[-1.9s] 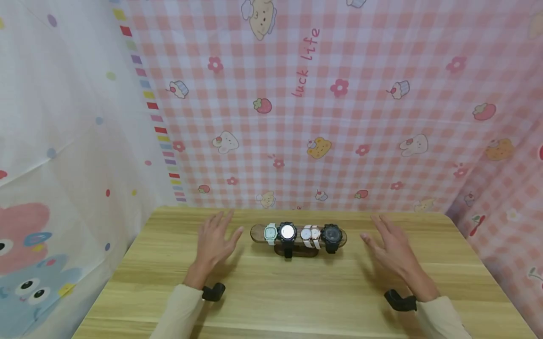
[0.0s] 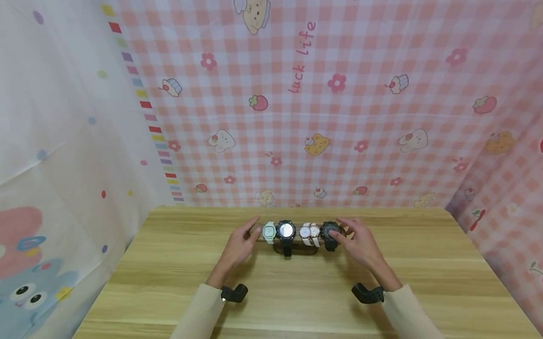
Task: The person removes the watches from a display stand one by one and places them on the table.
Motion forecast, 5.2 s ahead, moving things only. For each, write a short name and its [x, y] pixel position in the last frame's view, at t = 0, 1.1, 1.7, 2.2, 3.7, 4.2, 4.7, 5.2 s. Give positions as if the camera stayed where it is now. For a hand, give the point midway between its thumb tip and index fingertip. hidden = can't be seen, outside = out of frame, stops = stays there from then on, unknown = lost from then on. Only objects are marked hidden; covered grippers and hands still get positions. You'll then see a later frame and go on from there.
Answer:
black sports watch with dark face: [331, 235] [335, 236] [340, 235] [343, 237] [369, 261] [363, 277] [364, 283] [361, 285]
right hand: [328, 222] [332, 224] [336, 224] [340, 225] [358, 246] [350, 262] [350, 270] [345, 273]

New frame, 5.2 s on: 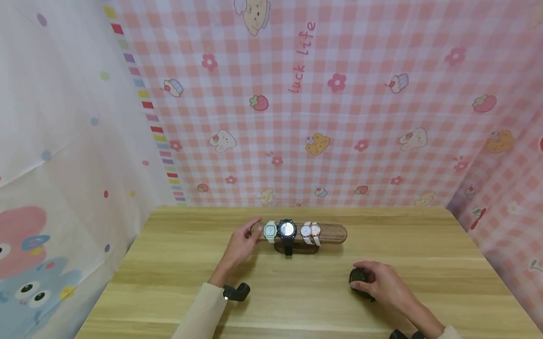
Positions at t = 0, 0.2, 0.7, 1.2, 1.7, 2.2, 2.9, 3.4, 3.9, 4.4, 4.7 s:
right hand: [346, 271] [344, 272] [344, 270] [346, 266] [349, 243] [342, 229] [324, 224] [315, 225] [311, 224] stops

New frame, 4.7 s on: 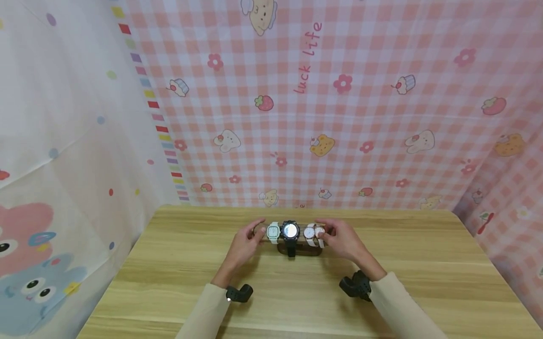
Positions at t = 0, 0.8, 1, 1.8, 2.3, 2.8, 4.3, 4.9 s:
white and rose-gold watch: [320, 234] [328, 235] [332, 234] [352, 235] [357, 237] [349, 242] [328, 281] [326, 285]
right hand: [313, 225] [320, 225] [325, 225] [342, 224] [347, 225] [340, 231] [318, 268] [319, 273]

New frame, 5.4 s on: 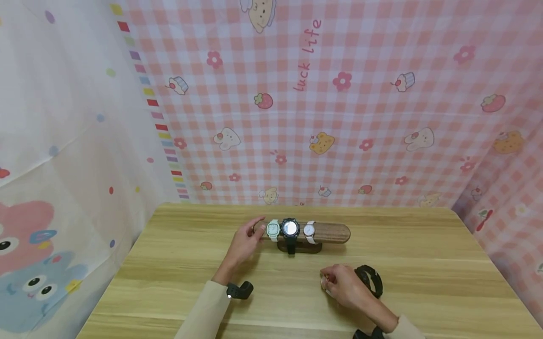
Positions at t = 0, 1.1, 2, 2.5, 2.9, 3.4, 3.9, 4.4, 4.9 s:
right hand: [317, 274] [324, 251] [308, 225] [304, 223] [304, 223] [304, 223] [305, 223] [310, 223] [316, 223]

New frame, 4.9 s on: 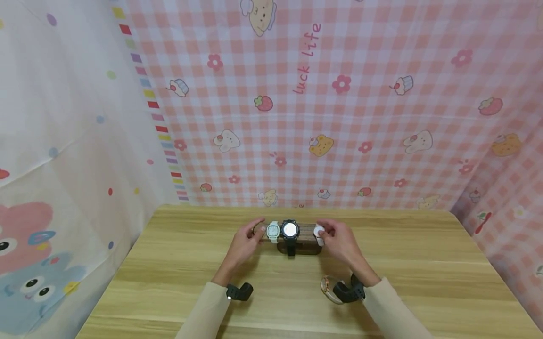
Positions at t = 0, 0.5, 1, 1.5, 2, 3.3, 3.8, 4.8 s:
white watch with round pale face: [319, 234] [328, 234] [335, 234] [343, 234] [351, 233] [316, 254] [305, 271] [298, 281]
right hand: [316, 225] [323, 225] [330, 225] [337, 225] [345, 223] [310, 244] [298, 259] [291, 271]

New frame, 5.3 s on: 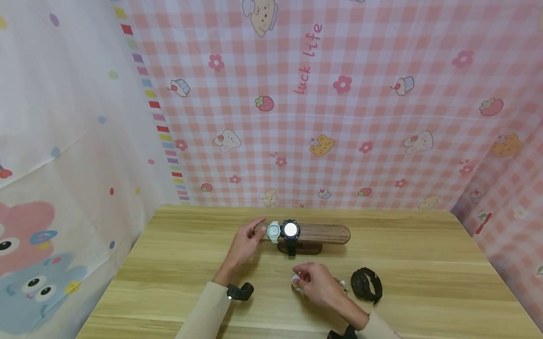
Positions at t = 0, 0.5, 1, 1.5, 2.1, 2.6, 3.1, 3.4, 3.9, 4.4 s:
right hand: [290, 272] [288, 276] [288, 273] [317, 240] [339, 222] [335, 224] stops

